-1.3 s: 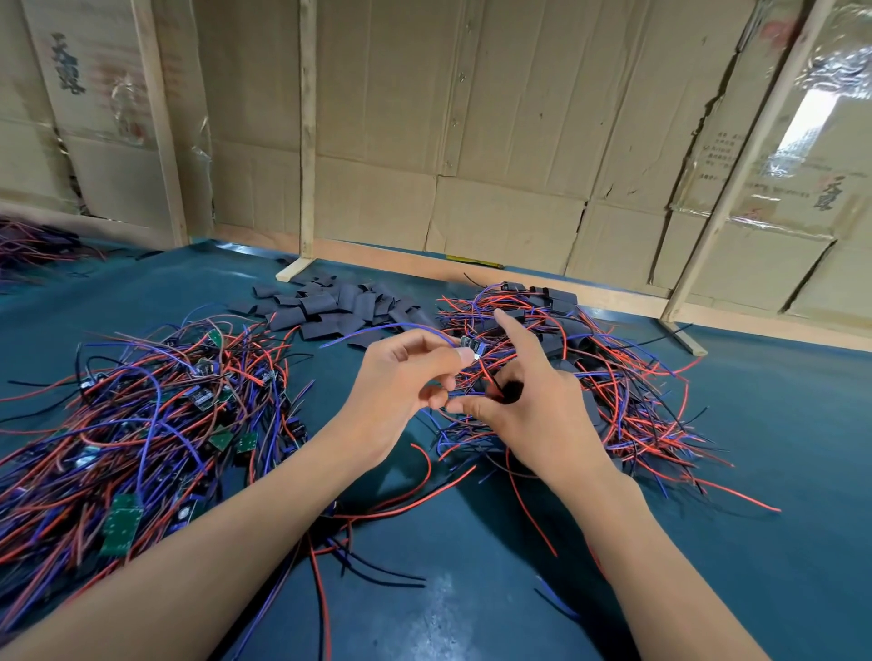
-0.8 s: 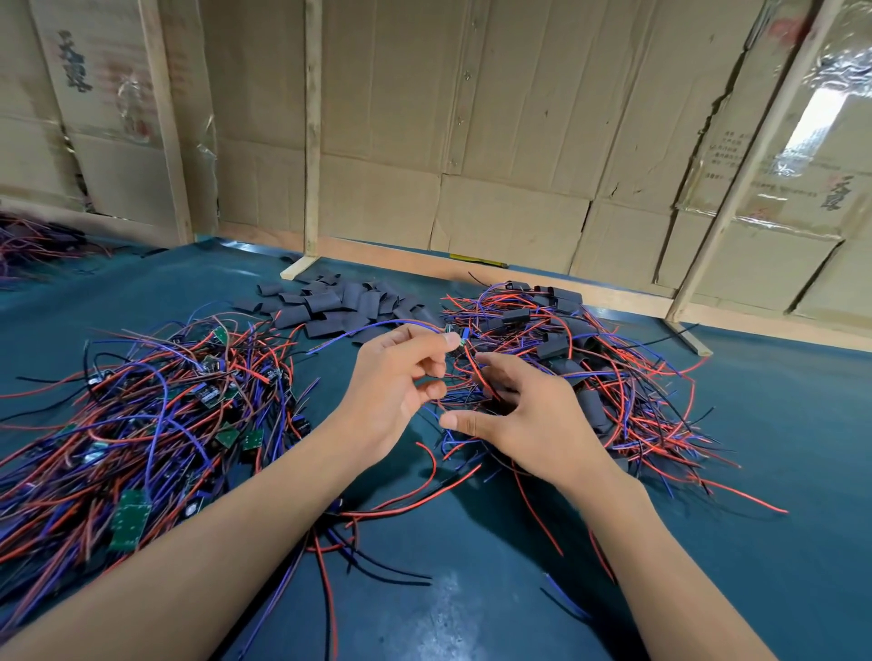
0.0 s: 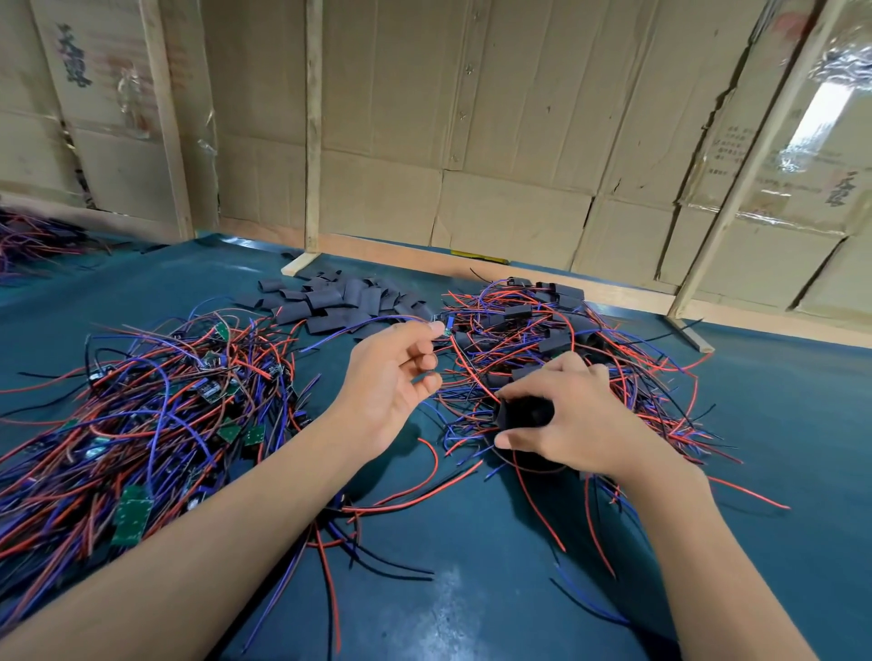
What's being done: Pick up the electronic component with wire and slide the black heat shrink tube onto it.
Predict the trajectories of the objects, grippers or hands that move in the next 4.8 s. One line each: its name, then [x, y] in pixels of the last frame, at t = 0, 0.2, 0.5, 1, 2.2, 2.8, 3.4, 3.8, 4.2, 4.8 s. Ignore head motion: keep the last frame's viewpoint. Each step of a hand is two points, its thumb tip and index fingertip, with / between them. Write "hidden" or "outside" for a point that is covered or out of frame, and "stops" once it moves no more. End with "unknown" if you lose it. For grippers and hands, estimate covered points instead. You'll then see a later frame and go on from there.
small circuit board with red and blue wires: [444, 326] [445, 327] [467, 346] [468, 349] [461, 354] [472, 351] [473, 372] [471, 368] [497, 336] hidden
black heat shrink tube: [525, 413] [519, 410] [489, 372] [489, 362] [481, 366] [486, 363] [488, 382] [486, 376] [507, 338] hidden
left hand: [444, 332]/[431, 338] [443, 333]/[431, 339] [473, 356]/[446, 366] [463, 363]/[450, 363] [460, 371]/[441, 372] [469, 347]/[468, 356] [480, 377]/[474, 372] [468, 371]/[462, 367] [443, 371]/[462, 358] [381, 343]/[360, 348]
right hand: [494, 436]/[491, 385] [484, 426]/[489, 393] [472, 388]/[481, 354] [476, 384]/[487, 338] [480, 386]/[488, 346] [482, 382]/[491, 338] [473, 390]/[474, 348] [469, 390]/[479, 345] [500, 350]/[507, 304] [573, 341]/[587, 282]

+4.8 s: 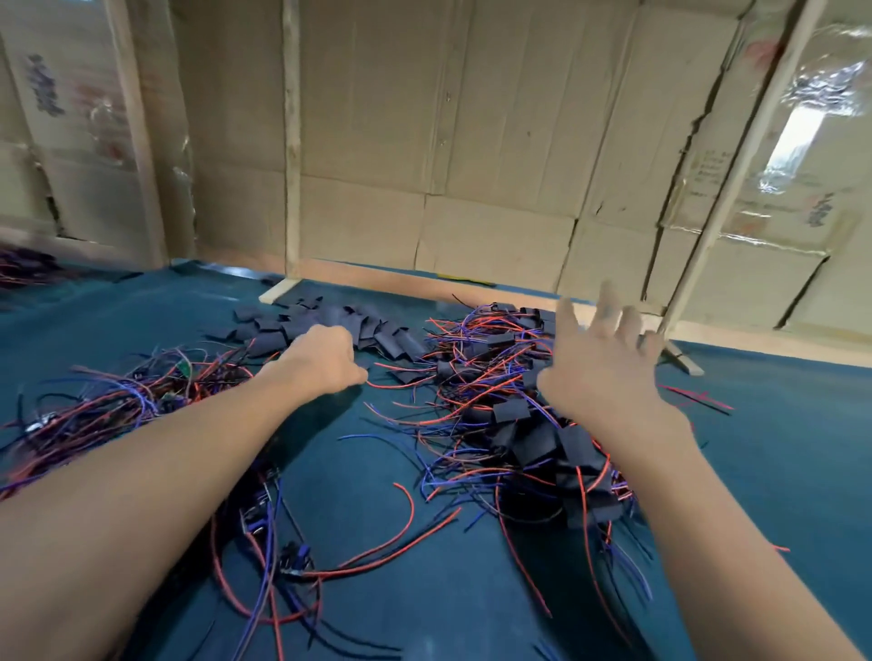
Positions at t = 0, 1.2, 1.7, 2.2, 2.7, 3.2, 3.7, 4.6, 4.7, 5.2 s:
black heat shrink tube: hidden [363, 401] [362, 380] [411, 420] [417, 428] [417, 436] [406, 410] stops
small green circuit board with wires: hidden hidden [521, 346] [600, 325] [573, 337] [518, 364] [462, 381] [439, 401] stops
left hand: [359, 376]/[337, 381] [364, 411]/[368, 362] [371, 400]/[371, 339] [411, 451]/[428, 363] [411, 452]/[426, 368] [417, 458]/[434, 376] [407, 433]/[411, 359] [402, 423]/[418, 371] [401, 423]/[419, 379] [400, 422]/[421, 381]
right hand: [556, 374]/[569, 311] [394, 493]/[407, 480] [512, 352]/[502, 337] [605, 312]/[580, 303] [584, 325]/[552, 322] [521, 351]/[500, 343] [458, 388]/[449, 366] [445, 407]/[450, 412] [447, 408]/[449, 409] [447, 408]/[450, 402]

